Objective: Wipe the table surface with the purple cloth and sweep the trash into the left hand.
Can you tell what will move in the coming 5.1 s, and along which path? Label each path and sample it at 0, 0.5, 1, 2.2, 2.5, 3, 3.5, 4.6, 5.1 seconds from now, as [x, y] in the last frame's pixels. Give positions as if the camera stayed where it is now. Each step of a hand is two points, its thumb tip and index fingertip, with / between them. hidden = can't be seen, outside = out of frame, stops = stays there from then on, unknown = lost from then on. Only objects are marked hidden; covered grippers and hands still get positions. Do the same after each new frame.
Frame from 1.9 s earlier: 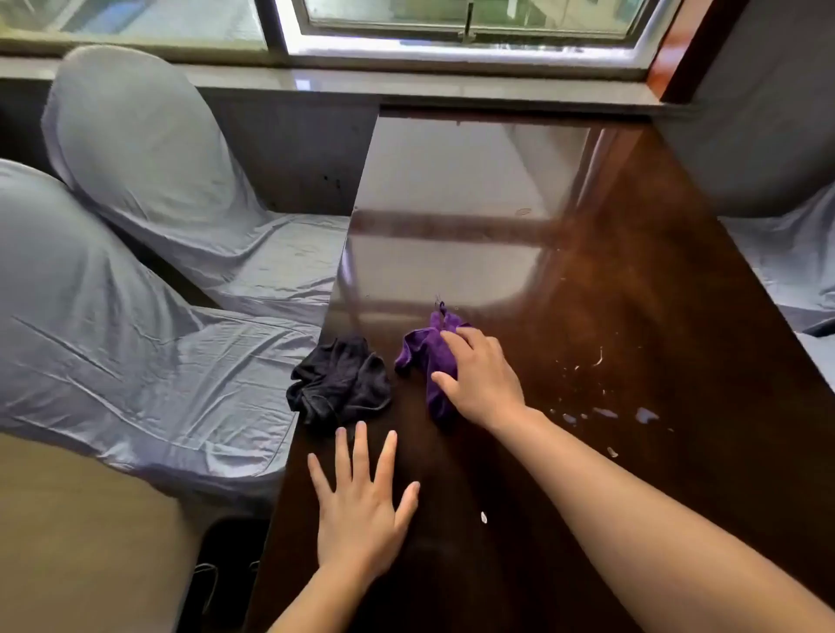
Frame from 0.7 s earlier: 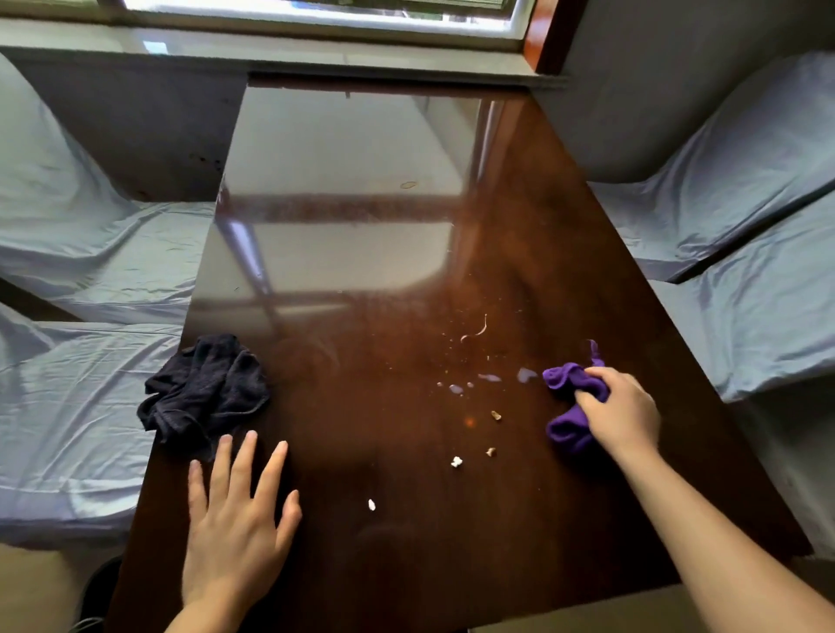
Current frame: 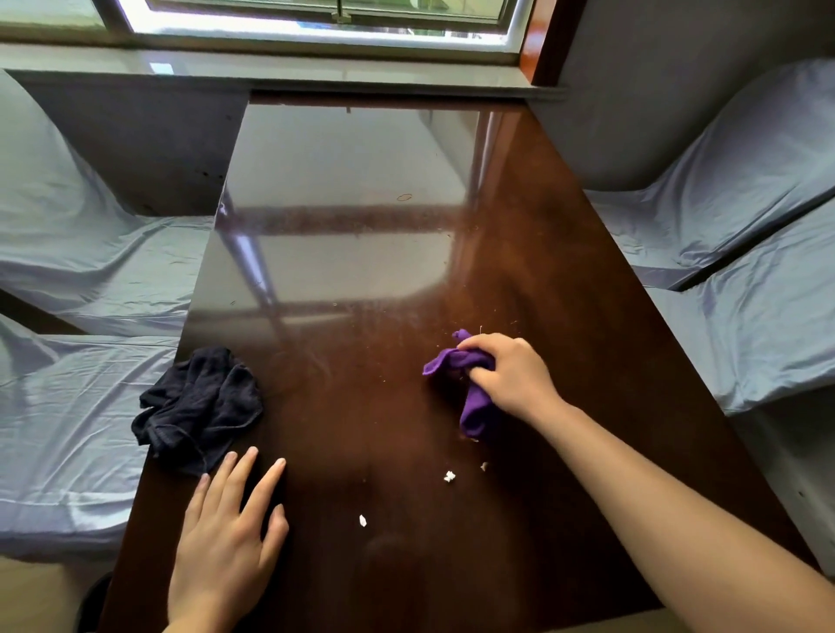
purple cloth: [470, 378] [474, 422] [529, 407] [334, 355] [301, 356] [321, 356] [314, 394] [474, 447] [361, 519]
small bunch of trash crumbs: [449, 476] [449, 476] [449, 476] [449, 476] [449, 476] [449, 476] hidden [430, 477] [398, 496]
right hand: [468, 374]/[450, 348] [488, 418]/[451, 405] [526, 398]/[507, 370] [332, 335]/[319, 316] [292, 352]/[303, 322] [188, 443]/[187, 382] [316, 387]/[302, 362] [483, 434]/[476, 404] [371, 511]/[362, 470]

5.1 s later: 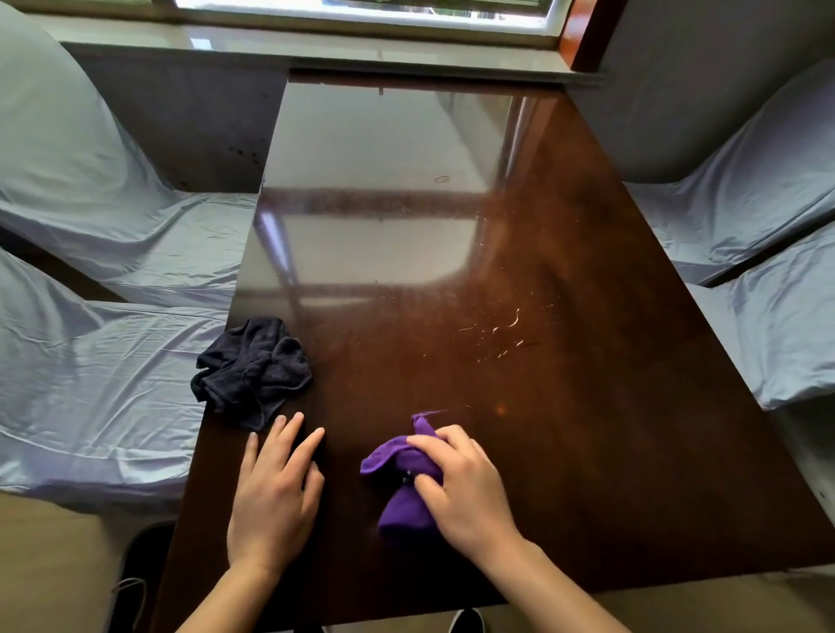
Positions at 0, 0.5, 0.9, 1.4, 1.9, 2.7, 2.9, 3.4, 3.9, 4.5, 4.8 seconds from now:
purple cloth: [407, 480] [423, 419] [484, 442] [373, 493] [432, 471] [384, 489] [332, 511] [302, 512] [202, 564] [215, 540] [220, 528]
small bunch of trash crumbs: [438, 463] [409, 478] [371, 499] [371, 499] [371, 499] [371, 499] [371, 499] [371, 499] [303, 515] [214, 536] [190, 547]
left hand: [313, 466]/[317, 434] [308, 465]/[315, 433] [309, 465]/[314, 435] [285, 488]/[294, 456] [226, 516]/[237, 481] [149, 520]/[178, 490] [150, 520]/[173, 494] [140, 526]/[177, 501] [139, 529]/[176, 502] [121, 539]/[156, 506] [125, 538]/[158, 506]
right hand: [418, 472]/[408, 435] [430, 417]/[416, 393] [502, 438]/[489, 405] [372, 505]/[380, 462] [432, 459]/[437, 430] [381, 484]/[384, 454] [316, 524]/[327, 488] [307, 504]/[296, 481] [210, 541]/[208, 506] [215, 532]/[211, 502] [222, 509]/[214, 483]

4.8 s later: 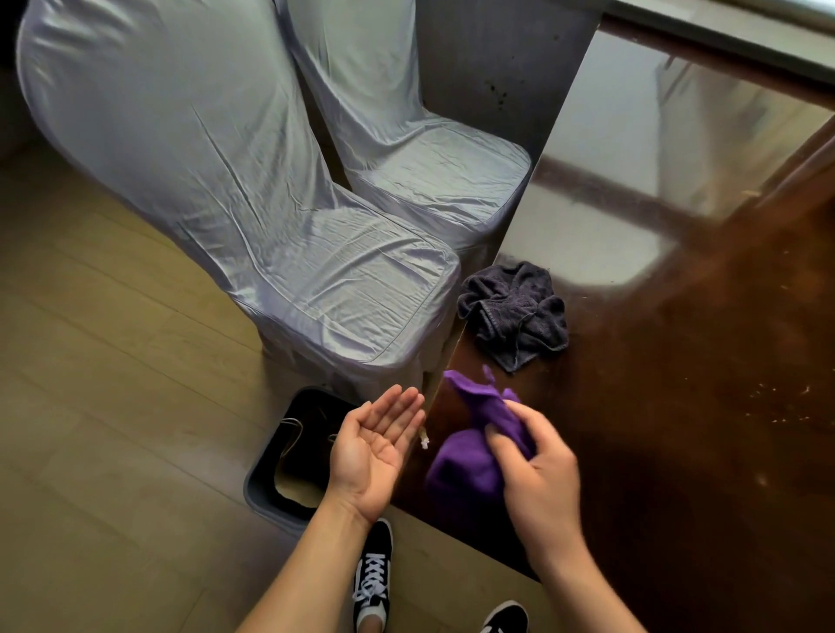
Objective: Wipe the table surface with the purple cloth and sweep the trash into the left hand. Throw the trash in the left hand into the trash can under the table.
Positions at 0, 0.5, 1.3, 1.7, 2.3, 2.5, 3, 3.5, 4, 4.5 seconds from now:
purple cloth: [476, 444] [421, 458] [476, 444] [404, 441] [445, 422] [451, 436] [436, 432] [442, 421] [454, 424] [438, 416]
small bunch of trash crumbs: [424, 440] [407, 441] [380, 443] [377, 439] [378, 442] [376, 445] [377, 443] [378, 442] stops
left hand: [380, 405]/[407, 392] [384, 404]/[406, 391] [380, 406]/[407, 393] [379, 396]/[410, 387] [383, 413]/[406, 392] [383, 407]/[407, 393] [407, 415]/[413, 389] [386, 415]/[408, 399] [393, 404]/[402, 399] [402, 398]/[415, 392]
right hand: [487, 430]/[491, 405] [431, 443]/[430, 415] [482, 438]/[470, 419] [420, 436]/[416, 399] [454, 402]/[447, 380] [470, 389]/[446, 384] [436, 406]/[438, 382] [444, 400]/[448, 373] [459, 400]/[462, 376] [431, 399]/[447, 403]

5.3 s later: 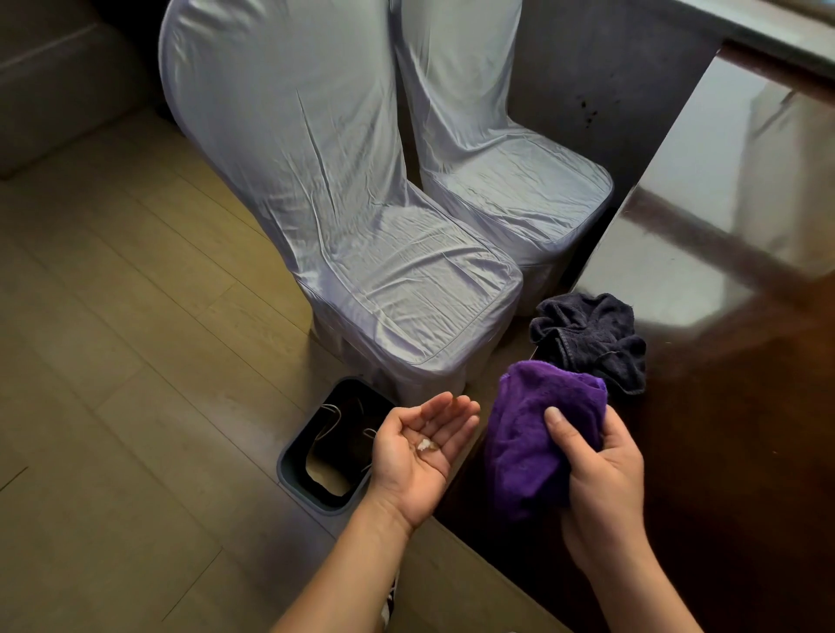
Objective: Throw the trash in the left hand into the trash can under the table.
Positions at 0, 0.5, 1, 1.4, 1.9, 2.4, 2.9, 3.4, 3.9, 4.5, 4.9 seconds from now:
purple cloth: [541, 435] [594, 441] [605, 422] stops
small bunch of trash crumbs: [425, 446] [372, 445] [328, 444] [306, 453] [305, 451] hidden hidden hidden hidden hidden hidden
left hand: [430, 410]/[457, 399] [393, 393]/[387, 411] [331, 407]/[341, 412] [308, 422]/[329, 418] [305, 426]/[328, 423] [305, 411]/[317, 429] [300, 397]/[311, 422] [281, 383]/[329, 384] [321, 421]/[335, 397] [321, 404]/[330, 399] [471, 420]/[485, 397]
right hand: [551, 412]/[558, 389] [599, 422]/[610, 403] [598, 404]/[634, 394] [522, 411]/[546, 377] [401, 426]/[413, 389] [390, 411]/[399, 383] [396, 412]/[401, 389] [435, 421]/[436, 397] [443, 437]/[443, 413] [427, 434]/[427, 409] [593, 374]/[599, 353]

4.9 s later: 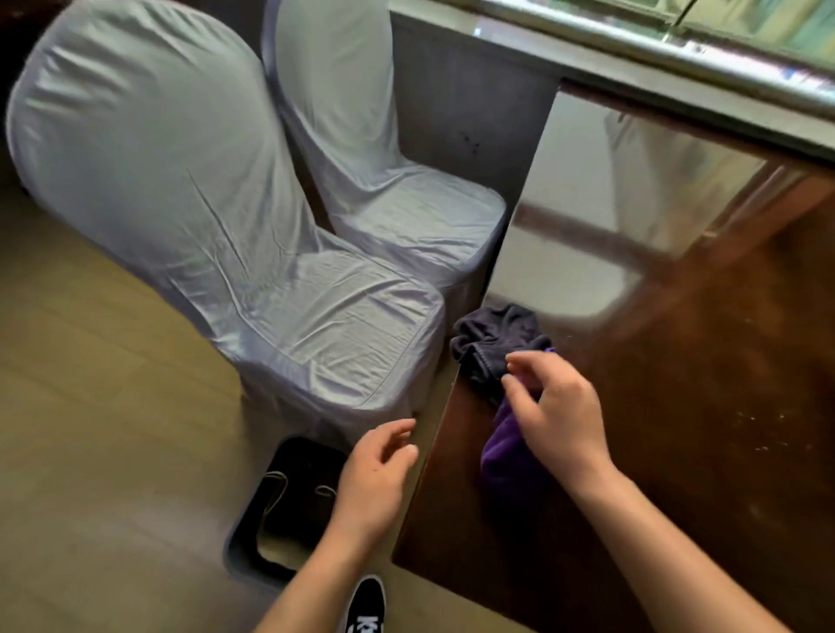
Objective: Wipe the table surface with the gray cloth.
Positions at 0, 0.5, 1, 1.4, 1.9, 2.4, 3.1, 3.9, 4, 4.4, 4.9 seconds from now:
purple cloth: [514, 444] [514, 444] [546, 384] [552, 362] [545, 354] stops
dark gray cloth: [497, 343] [511, 346] [652, 454] [776, 486] [759, 469] outside [777, 447] [798, 387] [759, 386] [713, 467] [760, 458]
left hand: [410, 451]/[418, 425] [493, 446]/[479, 409] [541, 468]/[557, 403] [611, 442]/[615, 388] [625, 459]/[612, 413] [618, 430]/[605, 388] stops
right hand: [508, 380]/[509, 359] [514, 333]/[523, 320] [668, 465]/[665, 443] [788, 510]/[802, 487] [732, 483]/[748, 449] outside [759, 453]/[744, 426] [775, 370]/[777, 355] [739, 378]/[740, 357] [700, 474]/[687, 454] [818, 429]/[803, 416]

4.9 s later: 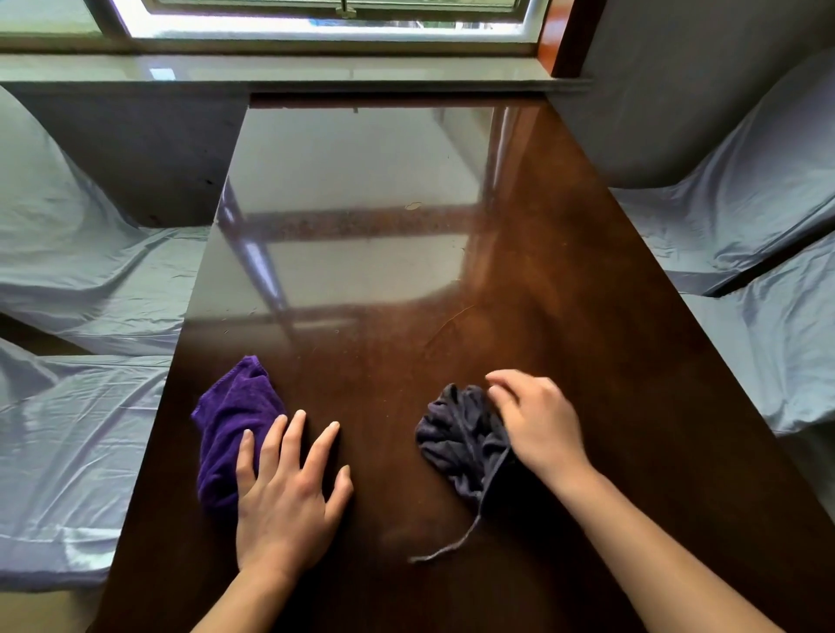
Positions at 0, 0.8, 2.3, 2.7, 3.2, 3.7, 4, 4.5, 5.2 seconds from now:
dark gray cloth: [466, 437] [533, 337] [403, 316] [432, 320] [370, 299] [446, 267] [377, 287] [400, 328] [322, 265]
right hand: [495, 385]/[487, 375] [510, 326]/[525, 303] [379, 322]/[379, 306] [416, 327]/[424, 298] [330, 318]/[342, 294] [422, 258]/[435, 238] [350, 292]/[351, 281] [387, 350]/[384, 332] [297, 284]/[301, 283]

